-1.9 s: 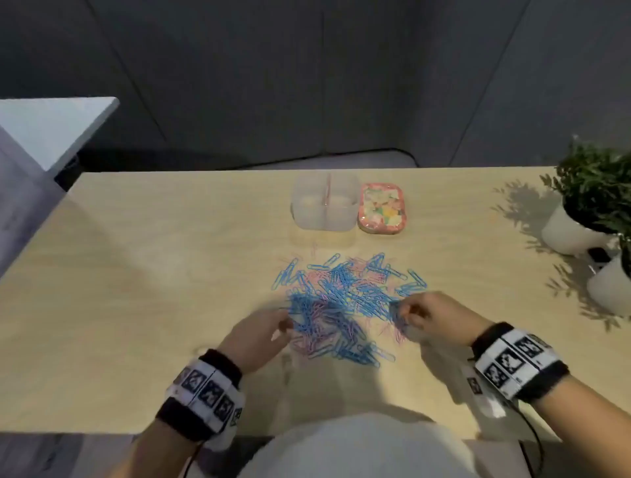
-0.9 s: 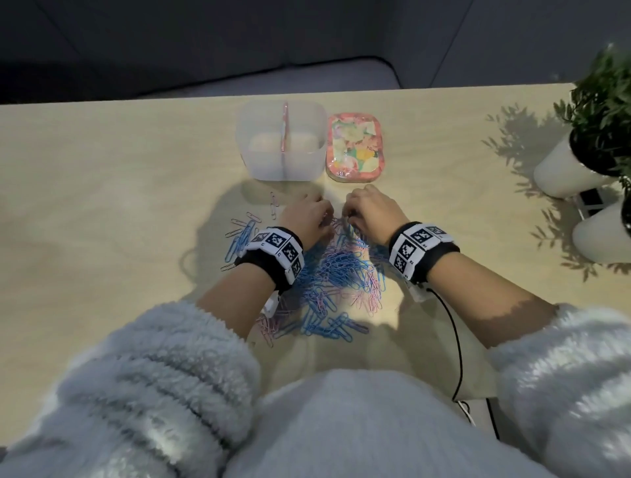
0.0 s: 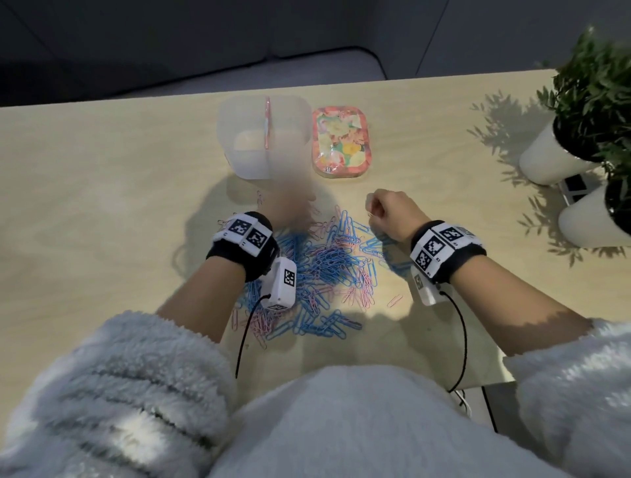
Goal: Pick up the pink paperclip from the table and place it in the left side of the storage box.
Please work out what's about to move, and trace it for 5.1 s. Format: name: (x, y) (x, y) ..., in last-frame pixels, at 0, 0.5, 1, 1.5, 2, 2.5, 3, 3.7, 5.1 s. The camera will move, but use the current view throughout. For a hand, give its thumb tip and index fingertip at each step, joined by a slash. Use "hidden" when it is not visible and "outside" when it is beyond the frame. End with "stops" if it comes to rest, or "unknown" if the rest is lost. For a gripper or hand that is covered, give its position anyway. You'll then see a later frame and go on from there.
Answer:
pink paperclip: hidden hidden hidden (325, 210) (251, 118) hidden hidden hidden hidden
pink paperclip: hidden hidden hidden hidden hidden (238, 218) (231, 219) (196, 219) (227, 143)
pink paperclip: hidden hidden hidden hidden hidden (257, 198) (257, 198) (257, 198) (284, 219)
left hand: (299, 197)/(314, 203) (317, 232)/(310, 223) (310, 225)/(302, 223) (251, 130)/(252, 137) (214, 134)/(226, 133) (241, 228)/(229, 229) (235, 217)/(235, 211) (193, 210)/(198, 214) (223, 143)/(228, 144)
right hand: (378, 219)/(370, 216) (334, 212)/(337, 212) (319, 229)/(328, 221) (320, 216)/(326, 225) (250, 124)/(253, 132) (268, 213)/(266, 205) (261, 223)/(263, 218) (276, 211)/(276, 212) (283, 229)/(290, 227)

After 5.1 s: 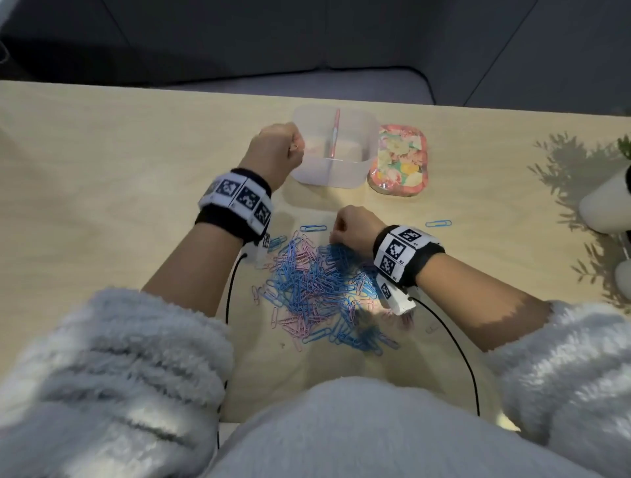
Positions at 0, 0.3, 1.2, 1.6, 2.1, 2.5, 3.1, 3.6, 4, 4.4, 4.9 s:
pink paperclip: (335, 227) (335, 153) hidden hidden hidden hidden hidden hidden hidden hidden hidden
small bunch of pink paperclips: hidden hidden hidden (312, 254) (338, 230) (294, 237) (299, 236) (274, 268) (329, 239) (278, 260) (338, 220)
left hand: (295, 147)/(297, 148) (315, 135)/(315, 136) (279, 238)/(278, 241) (281, 233)/(278, 226) (295, 238)/(287, 237) (255, 220)/(261, 216) (264, 242)/(256, 242) (265, 261)/(251, 254) (264, 254)/(256, 255) (254, 251)/(247, 253) (308, 137)/(302, 134)
right hand: (332, 236)/(338, 236) (336, 159)/(334, 164) (303, 257)/(307, 247) (312, 252)/(316, 249) (341, 224)/(333, 227) (293, 239)/(294, 237) (296, 241)/(297, 244) (271, 269)/(295, 267) (325, 240)/(333, 243) (277, 258)/(284, 259) (336, 221)/(340, 225)

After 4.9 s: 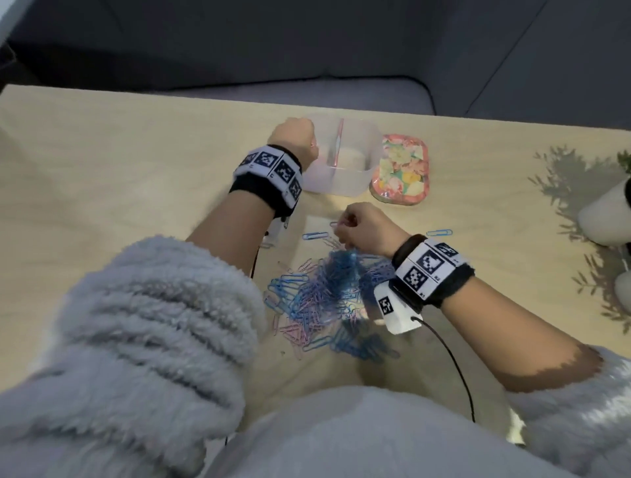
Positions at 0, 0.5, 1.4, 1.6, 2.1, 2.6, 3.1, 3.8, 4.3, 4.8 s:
small bunch of pink paperclips: (340, 228) (313, 140) hidden hidden hidden hidden hidden hidden hidden hidden
small bunch of pink paperclips: hidden hidden (330, 241) (330, 241) (331, 243) (329, 243) (332, 255) (344, 236) (298, 310) (307, 321)
left hand: (312, 145)/(306, 142) (284, 194)/(291, 192) (275, 253)/(275, 252) (250, 258)/(259, 258) (261, 295)/(252, 285) (247, 288)/(249, 287) (265, 287)/(274, 288) (253, 273)/(265, 277) (279, 318)/(271, 318) (296, 338)/(288, 320)
right hand: (338, 228)/(342, 233) (319, 141)/(311, 144) (309, 269)/(311, 267) (326, 266)/(324, 263) (334, 236)/(340, 242) (334, 233)/(335, 238) (326, 253)/(339, 260) (343, 236)/(344, 236) (297, 315)/(299, 304) (310, 322)/(305, 317)

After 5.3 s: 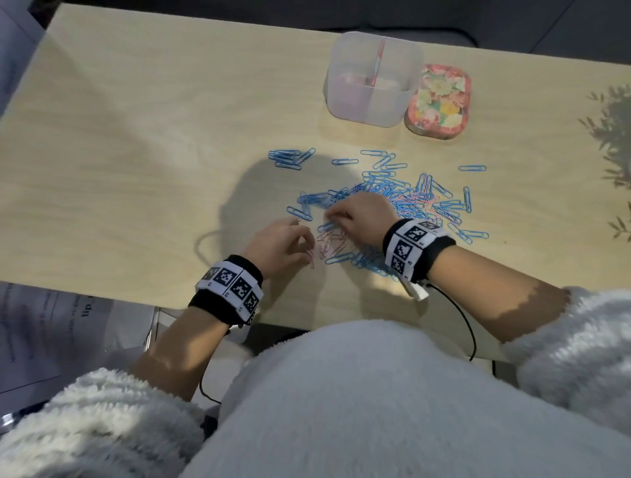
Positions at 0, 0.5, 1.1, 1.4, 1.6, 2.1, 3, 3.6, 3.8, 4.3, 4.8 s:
small bunch of pink paperclips: (328, 221) (319, 247) (368, 105) (347, 74) (349, 77) hidden hidden hidden hidden hidden hidden
small bunch of pink paperclips: hidden hidden hidden hidden hidden hidden hidden (392, 196) (373, 220) (361, 226) (402, 236)
left hand: (311, 257)/(311, 245) (312, 251)/(307, 244) (318, 231)/(309, 229) (329, 160)/(322, 162) (335, 87)/(327, 93) (361, 65)/(359, 55) (304, 229)/(298, 226) (307, 224)/(303, 222) (317, 218)/(319, 216) (338, 216)/(332, 227) (337, 230)/(337, 231)
right hand: (332, 213)/(325, 215) (322, 245)/(319, 243) (367, 112)/(377, 114) (350, 68)/(355, 72) (351, 72)/(344, 59) (410, 78)/(395, 67) (342, 237)/(344, 232) (394, 200)/(386, 196) (373, 219)/(372, 223) (363, 225)/(365, 226) (385, 212)/(390, 225)

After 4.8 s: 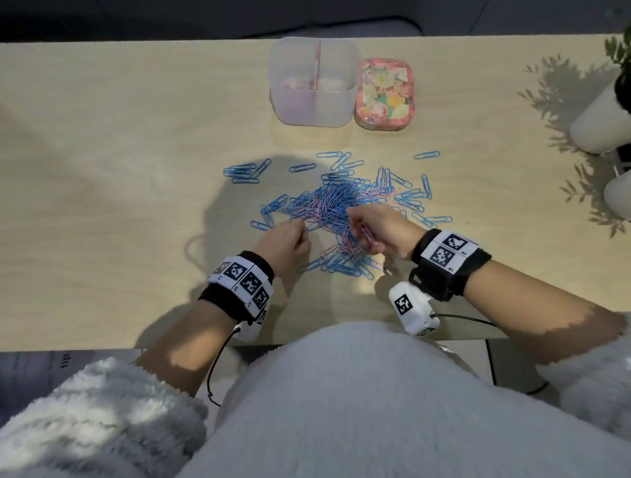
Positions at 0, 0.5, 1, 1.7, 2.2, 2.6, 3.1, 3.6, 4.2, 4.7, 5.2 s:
small bunch of pink paperclips: (367, 235) (357, 219) (396, 212) (382, 214) (375, 140) (297, 70) (293, 80) hidden hidden hidden hidden
small bunch of pink paperclips: hidden hidden hidden hidden hidden hidden hidden hidden (309, 217) (307, 218) (335, 181)
small bunch of pink paperclips: hidden hidden hidden hidden hidden hidden hidden hidden hidden (298, 211) (280, 193)
left hand: (304, 238)/(305, 240) (315, 226)/(321, 224) (325, 246)/(323, 242) (303, 185)/(300, 187) (302, 70)/(291, 58) (270, 105)/(279, 102) (298, 220)/(298, 216) (290, 225)/(290, 221) (293, 210)/(295, 205) (295, 216)/(292, 212) (278, 198)/(283, 195)
right hand: (347, 213)/(353, 226) (355, 222)/(356, 225) (390, 205)/(377, 200) (366, 229)/(373, 229) (370, 147)/(364, 146) (297, 48)/(289, 53) (326, 178)/(317, 182) (355, 191)/(353, 199) (311, 220)/(315, 216) (314, 217)/(312, 217) (338, 170)/(329, 173)

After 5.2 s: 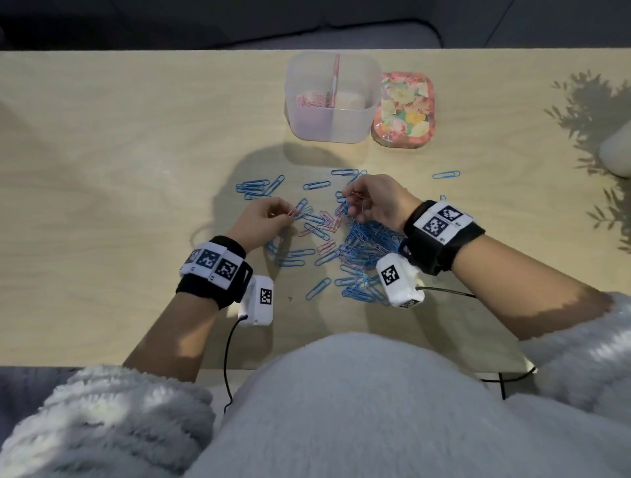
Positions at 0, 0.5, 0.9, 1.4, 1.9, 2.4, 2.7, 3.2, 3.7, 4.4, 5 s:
small bunch of pink paperclips: (351, 202) (324, 215) (359, 208) (345, 228) (357, 227) (370, 213) (351, 251) (344, 251) (339, 256) (339, 83) (315, 99)
small bunch of pink paperclips: (294, 213) (282, 206) (305, 233) (314, 207) (329, 230) (318, 225) (330, 241) (321, 241) (313, 195) (310, 98) (310, 98)
left hand: (292, 217)/(297, 215) (283, 205)/(286, 209) (306, 229)/(301, 228) (314, 210)/(322, 209) (331, 226)/(329, 222) (315, 223)/(323, 227) (332, 242)/(329, 236) (323, 236)/(320, 232) (315, 195)/(313, 193) (295, 71)/(303, 64) (333, 205)/(338, 203)
right hand: (354, 191)/(345, 195) (324, 211)/(329, 217) (358, 201)/(351, 206) (350, 221)/(346, 220) (367, 226)/(364, 229) (371, 204)/(371, 214) (352, 254)/(356, 242) (344, 244)/(361, 249) (336, 256)/(350, 264) (332, 95)/(337, 93) (356, 94)/(341, 101)

